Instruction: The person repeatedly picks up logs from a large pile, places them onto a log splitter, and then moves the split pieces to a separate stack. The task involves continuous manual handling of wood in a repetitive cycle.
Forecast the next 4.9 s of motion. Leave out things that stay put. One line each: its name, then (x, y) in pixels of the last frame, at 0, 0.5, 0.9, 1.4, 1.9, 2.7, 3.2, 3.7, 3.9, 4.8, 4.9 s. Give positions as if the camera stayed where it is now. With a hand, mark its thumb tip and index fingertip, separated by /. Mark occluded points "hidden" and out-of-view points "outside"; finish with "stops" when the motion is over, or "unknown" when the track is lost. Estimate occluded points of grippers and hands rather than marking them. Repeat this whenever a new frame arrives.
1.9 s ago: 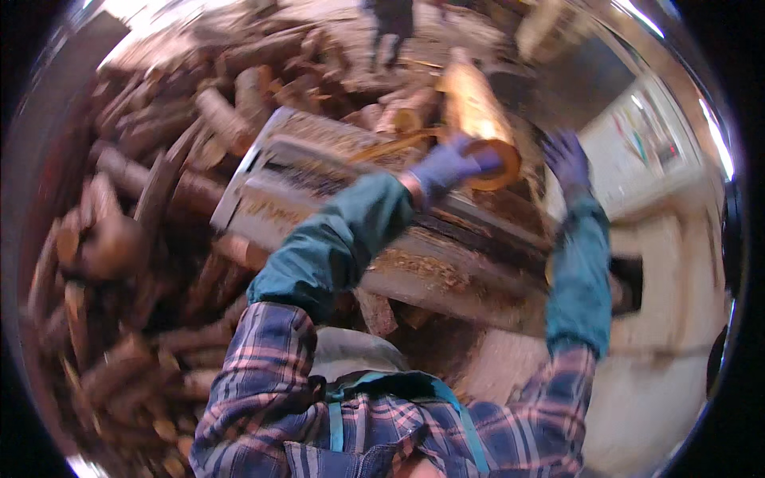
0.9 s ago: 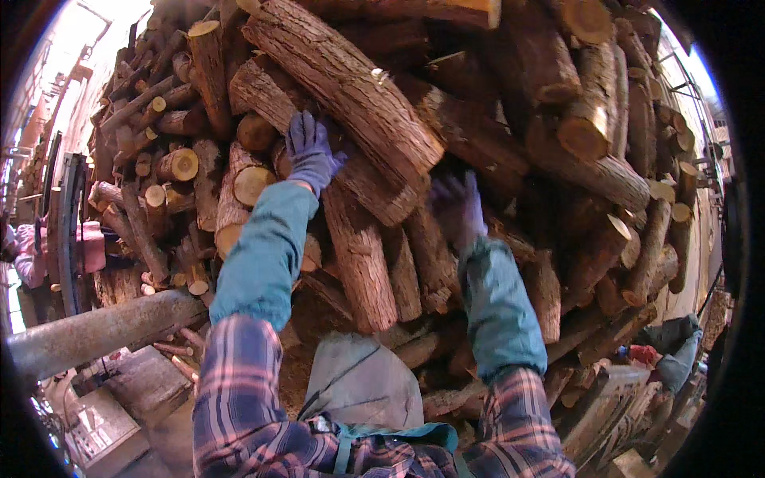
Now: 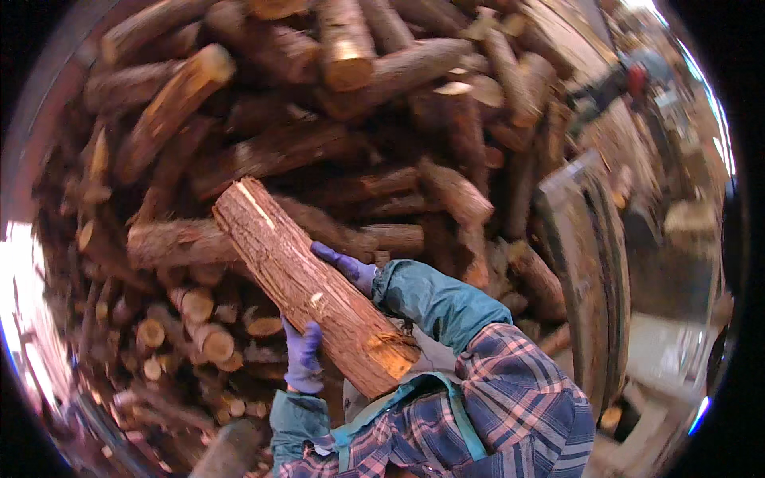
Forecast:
thick bark log with a pale knot: (313, 287) (342, 305) (541, 404) (554, 350) hidden hidden (567, 421) (567, 421) (567, 421) hidden hidden
rough brown bark log: (216, 252) (216, 252) (216, 252) (216, 252) (216, 252) (139, 236) (174, 249) (543, 334) (550, 341) (170, 285) (170, 285)
thick reddish bark log: (182, 243) (182, 243) (182, 243) (182, 243) (182, 243) (182, 243) (182, 243) (182, 243) (182, 243) (182, 243) (169, 234)
left hand: (312, 319)/(292, 297) (265, 325)/(308, 274) (550, 385)/(572, 364) (480, 380)/(493, 376) (115, 227)/(117, 226) (122, 251)/(135, 246) (185, 266)/(189, 249) (431, 466)/(470, 446) (391, 447)/(415, 432) (156, 229)/(156, 237) (152, 232)/(162, 232)
right hand: (317, 258)/(299, 244) (370, 342)/(365, 296) (545, 430)/(550, 405) (573, 348)/(582, 342) (190, 193)/(196, 194) (135, 209)/(141, 227) (180, 231)/(189, 232) (555, 369)/(576, 339) (555, 363)/(581, 348) (183, 223)/(193, 218) (166, 217)/(178, 212)

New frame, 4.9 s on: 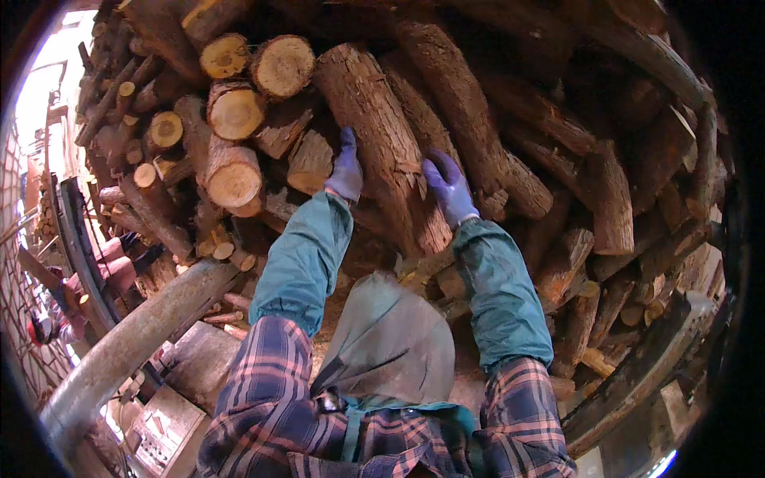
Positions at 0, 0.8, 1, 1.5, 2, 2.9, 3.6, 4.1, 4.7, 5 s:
thick reddish bark log: (377, 149) (407, 237) (440, 242) (556, 421) (552, 393) stops
reddish bark log with an orange scuff: (611, 197) (611, 197) (611, 197) (611, 197) (611, 197) (611, 197) (476, 68) (482, 73) (499, 81) (446, 91)
left hand: (356, 135)/(361, 134) (369, 213)/(390, 208) (387, 204)/(419, 204) (475, 417)/(476, 410) (431, 310)/(423, 302) (315, 101)/(318, 107) (459, 66)/(442, 68) (471, 47)/(482, 63) (497, 61)/(483, 73) (439, 73)/(433, 91)
right hand: (426, 164)/(432, 152) (440, 239)/(425, 228) (458, 262)/(467, 236) (565, 407)/(583, 392) (591, 385)/(599, 371) (547, 120)/(538, 121) (499, 83)/(493, 89) (504, 75)/(493, 75) (524, 89)/(514, 86) (465, 125)/(439, 126)

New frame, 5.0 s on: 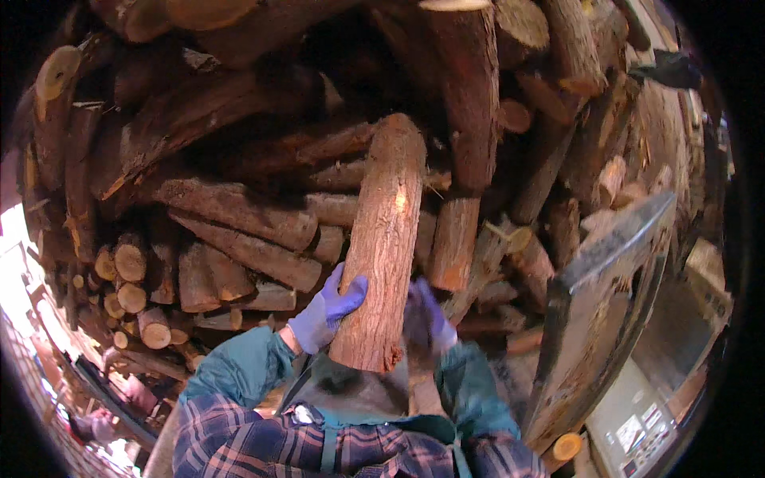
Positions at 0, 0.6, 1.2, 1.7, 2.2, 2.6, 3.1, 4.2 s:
reddish bark log with an orange scuff: (382, 245) (364, 361) (584, 432) (573, 447) stops
long dark bark log: (466, 96) (466, 96) (466, 96) (466, 96) (466, 96) (483, 85) (487, 179) (466, 403)
left hand: (368, 278)/(369, 263) (357, 416)/(365, 398) outside (459, 434)/(458, 424) (435, 253)/(431, 244) (502, 3)/(498, 1) (552, 152)/(542, 136) (430, 440)/(445, 423)
right hand: (419, 281)/(390, 278) (401, 353)/(369, 342) (596, 439)/(604, 426) (604, 416)/(611, 406) (472, 349)/(458, 339) (466, 237)/(446, 230) (507, 190)/(480, 168) (507, 446)/(503, 400)

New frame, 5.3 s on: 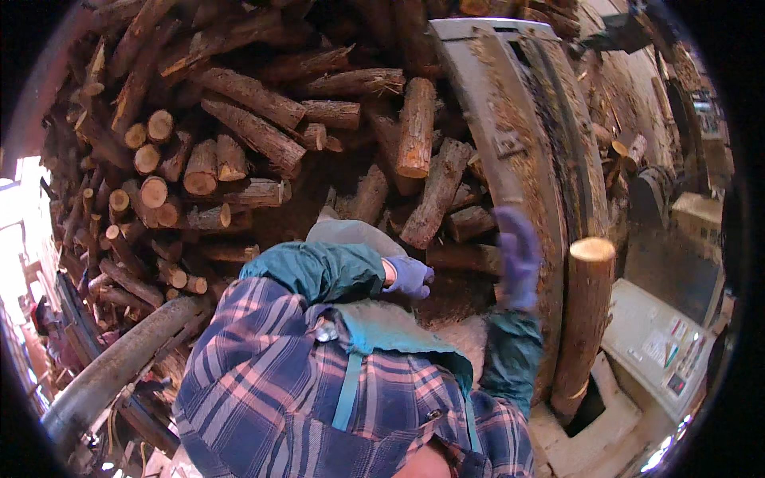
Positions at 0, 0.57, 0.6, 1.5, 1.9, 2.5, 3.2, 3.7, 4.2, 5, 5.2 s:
orange-brown bark log: (416, 125) (420, 131) (422, 130) (397, 184) (354, 234) (599, 266) (568, 351) stops
left hand: (424, 292)/(426, 279) (425, 175)/(406, 161) (426, 171)/(406, 158) (380, 221)/(362, 207) (347, 270)/(355, 267) (508, 391)/(525, 381) (413, 319)/(419, 300) (366, 285)/(374, 273) (459, 256)/(471, 255) (528, 212)/(542, 198) (521, 208)/(535, 193)
right hand: (507, 241)/(515, 216) (443, 165)/(437, 171) (442, 162)/(434, 168) (427, 176)/(405, 177) (394, 213)/(367, 218) (627, 278)/(628, 250) (517, 127)/(523, 115) (535, 338)/(541, 331) (534, 364)/(543, 365) (559, 75)/(561, 68) (557, 105)/(554, 102)

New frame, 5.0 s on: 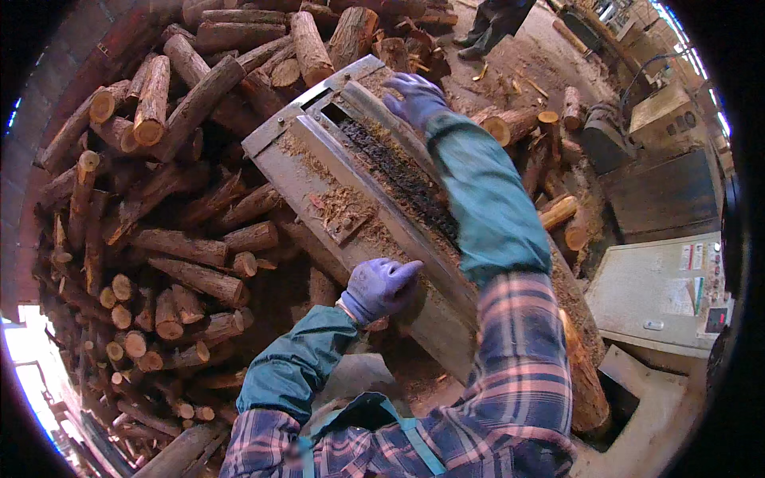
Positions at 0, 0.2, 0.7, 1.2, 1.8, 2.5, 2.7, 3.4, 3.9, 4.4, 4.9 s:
grey-brown knotted log: (375, 285) (375, 285) (375, 285) (375, 285) (374, 273) (364, 311) (336, 342) (475, 356) (559, 333) (508, 383) (508, 383)
left hand: (413, 289)/(423, 265) (405, 288)/(414, 263) (421, 279)/(425, 262) (360, 380)/(365, 372) (353, 325)/(345, 309) (354, 358)/(333, 334) (322, 405)/(307, 383) (461, 438)/(482, 410) (420, 438)/(425, 430) (343, 406)/(343, 395) (325, 275)/(314, 266)
right hand: (395, 102)/(397, 90) (408, 139)/(407, 135) (602, 317)/(610, 304) (388, 205)/(386, 181) (394, 278)/(403, 281) (375, 308)/(371, 313) (348, 337)/(341, 341) (570, 342)/(543, 302) (601, 322)/(600, 320) (396, 335)/(395, 315) (343, 233)/(348, 234)

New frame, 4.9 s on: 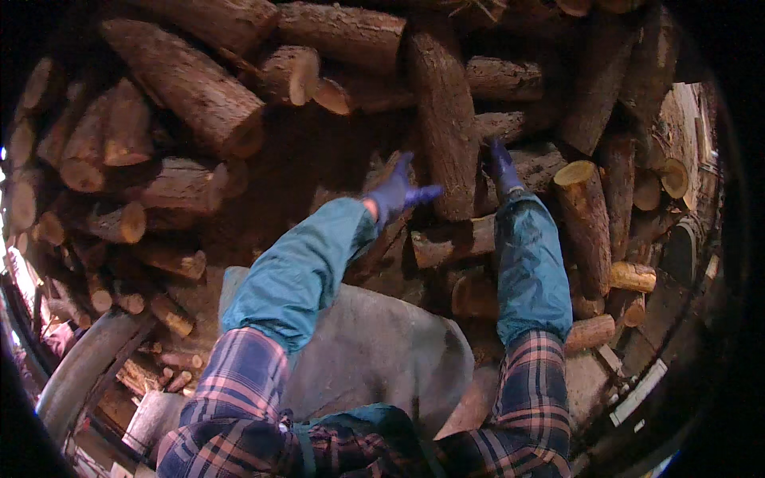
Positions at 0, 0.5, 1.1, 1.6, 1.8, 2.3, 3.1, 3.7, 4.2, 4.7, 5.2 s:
straight brown bark log: (445, 119) (395, 237) (362, 422) hidden hidden hidden hidden hidden hidden hidden hidden
slim log with peeling bark: (460, 240) (460, 240) (460, 240) hidden hidden hidden (494, 223) (472, 287) (438, 324) outside (679, 396)
left hand: (441, 194)/(411, 158) (392, 304)/(382, 266) outside/(364, 465) unknown
right hand: (485, 137)/(477, 138) (443, 239)/(416, 242) (410, 360)/(373, 356) unknown

